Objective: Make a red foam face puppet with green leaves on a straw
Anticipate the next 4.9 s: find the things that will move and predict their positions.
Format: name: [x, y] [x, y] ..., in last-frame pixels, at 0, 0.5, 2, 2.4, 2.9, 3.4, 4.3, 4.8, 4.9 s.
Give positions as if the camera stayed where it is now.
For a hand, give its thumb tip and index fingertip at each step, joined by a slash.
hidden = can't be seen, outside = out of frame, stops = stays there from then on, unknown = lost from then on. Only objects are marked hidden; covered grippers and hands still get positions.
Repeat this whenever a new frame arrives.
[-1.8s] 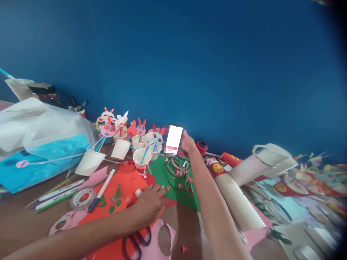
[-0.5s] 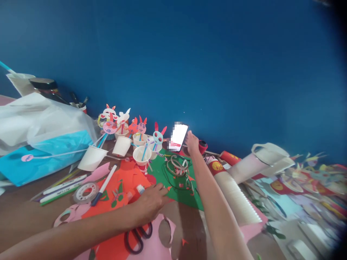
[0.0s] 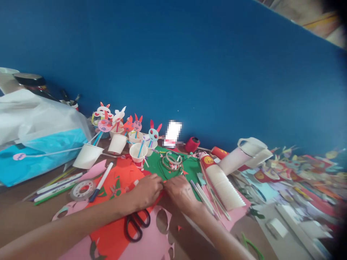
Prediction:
large green foam sheet: [173, 166] [174, 170] [176, 178] [179, 185] [183, 185] [181, 183] stops
paper cup with blue straw: [138, 152] [138, 152] [138, 152] [138, 152] [132, 157] [130, 159] stops
bunch of white straws: [203, 198] [203, 198] [203, 198] [203, 198] [203, 198] [203, 198] [203, 198] [205, 212] [204, 212]
right hand: [167, 186]/[165, 188] [167, 192]/[165, 193] [168, 203]/[170, 205] [182, 212]/[178, 214] [192, 216]/[187, 213] [195, 215]/[190, 210] [192, 216]/[185, 213] [207, 213]/[204, 209] [206, 214]/[204, 209]

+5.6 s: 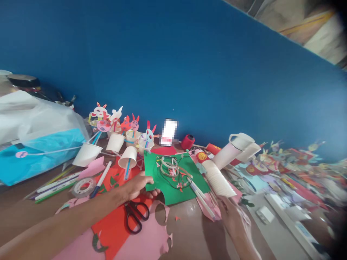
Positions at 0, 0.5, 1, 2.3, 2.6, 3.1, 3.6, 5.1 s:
black-handled scissors: [133, 211] [133, 211] [130, 211] [181, 208] [175, 207] [173, 207] [172, 207] [171, 199]
left hand: [156, 182]/[156, 179] [155, 181]/[157, 177] [157, 180]/[157, 181] [157, 179]/[155, 179] [158, 181]/[156, 180] [158, 183]/[156, 181] [158, 185]/[157, 184] [158, 173]/[157, 180]
right hand: [218, 201]/[216, 199] [187, 217]/[183, 219] [127, 231]/[139, 214] [193, 209]/[180, 222] [181, 210]/[172, 220] [176, 208]/[168, 217] [176, 206]/[168, 215] [172, 197]/[170, 207]

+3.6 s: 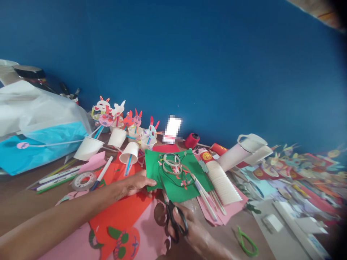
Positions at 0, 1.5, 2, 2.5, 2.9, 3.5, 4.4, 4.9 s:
black-handled scissors: [171, 210] [170, 201] [172, 198] [172, 196] [173, 196] [174, 197] [173, 197] [173, 193]
left hand: [158, 184]/[158, 182] [159, 171]/[158, 178] [159, 175]/[157, 180] [160, 176]/[157, 181] [160, 174]/[159, 182] stops
right hand: [175, 209]/[167, 216] [172, 198]/[169, 208] [176, 190]/[167, 201] [175, 189]/[169, 199] [172, 192]/[169, 200] [177, 188]/[172, 201] [171, 189]/[171, 199] [173, 184]/[169, 194]

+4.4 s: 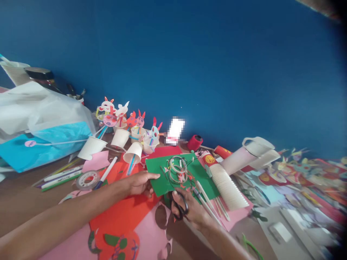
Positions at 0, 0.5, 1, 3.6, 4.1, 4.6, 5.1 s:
large green foam sheet: [181, 178] [184, 181] [184, 181] [187, 181] stops
green foam strip: hidden hidden hidden [178, 244] [176, 234] [176, 231] [176, 228]
black-handled scissors: [176, 200] [175, 196] [172, 192] [130, 211] stops
left hand: [161, 174]/[160, 183] [161, 174]/[160, 179] [160, 174]/[158, 181] [179, 254]/outside [170, 246]/[168, 257] unknown
right hand: [174, 192]/[173, 202] [175, 187]/[171, 197] [173, 185]/[171, 195] [165, 191]/[163, 194] [156, 165]/[159, 161] [149, 160]/[149, 158] [150, 163]/[150, 156]

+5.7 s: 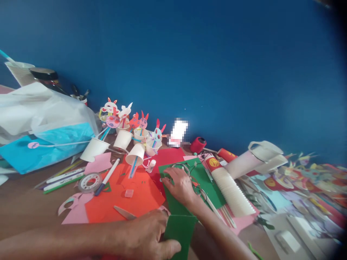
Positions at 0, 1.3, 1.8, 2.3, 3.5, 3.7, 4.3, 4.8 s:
green foam strip: [181, 235] [165, 186] [163, 177] [159, 221] [145, 163] [142, 162] [139, 177] [149, 214]
black-handled scissors: [129, 215] [129, 215] [129, 215] hidden [143, 228] [142, 228] [201, 207] [199, 190]
left hand: [174, 246]/[173, 250] [166, 177]/[164, 192] [167, 176]/[168, 187] [174, 202]/[165, 216] [149, 147]/[154, 140] [146, 145]/[151, 139] [153, 156]/[159, 155] [168, 193]/[169, 192]
right hand: [164, 179]/[163, 172] [180, 179]/[175, 181] [190, 180]/[182, 179] [180, 186]/[180, 191] [151, 241]/[156, 218] [148, 250]/[155, 227] [207, 213]/[186, 197] [207, 198]/[192, 191]

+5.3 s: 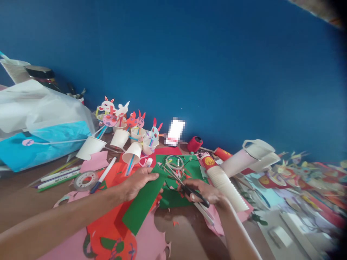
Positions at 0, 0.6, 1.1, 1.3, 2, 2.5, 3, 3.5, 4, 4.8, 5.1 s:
green foam strip: [145, 200] [145, 201] [144, 202] [144, 202] [143, 202] [142, 202] [140, 202] [141, 204] [140, 206] [139, 195] [143, 193]
black-handled scissors: [186, 188] [184, 190] [182, 189] [182, 189] [181, 188] [180, 189] [178, 189] [176, 189] [176, 189] [160, 214] [156, 219]
left hand: [161, 175]/[163, 176] [162, 176]/[164, 178] [162, 177]/[164, 181] [162, 177]/[163, 182] [162, 177]/[163, 182] [162, 179]/[163, 183] [162, 180]/[163, 185] [162, 181]/[163, 187] [162, 184]/[165, 189] [159, 172]/[161, 174] [159, 176]/[160, 177]
right hand: [192, 198]/[179, 192] [185, 201]/[176, 194] [185, 201]/[175, 194] [186, 200]/[175, 194] [183, 201]/[176, 195] [182, 202]/[173, 195] [180, 203]/[171, 195] [177, 201]/[168, 194] [176, 201]/[169, 197] [173, 226]/[159, 216] [170, 228]/[160, 221]

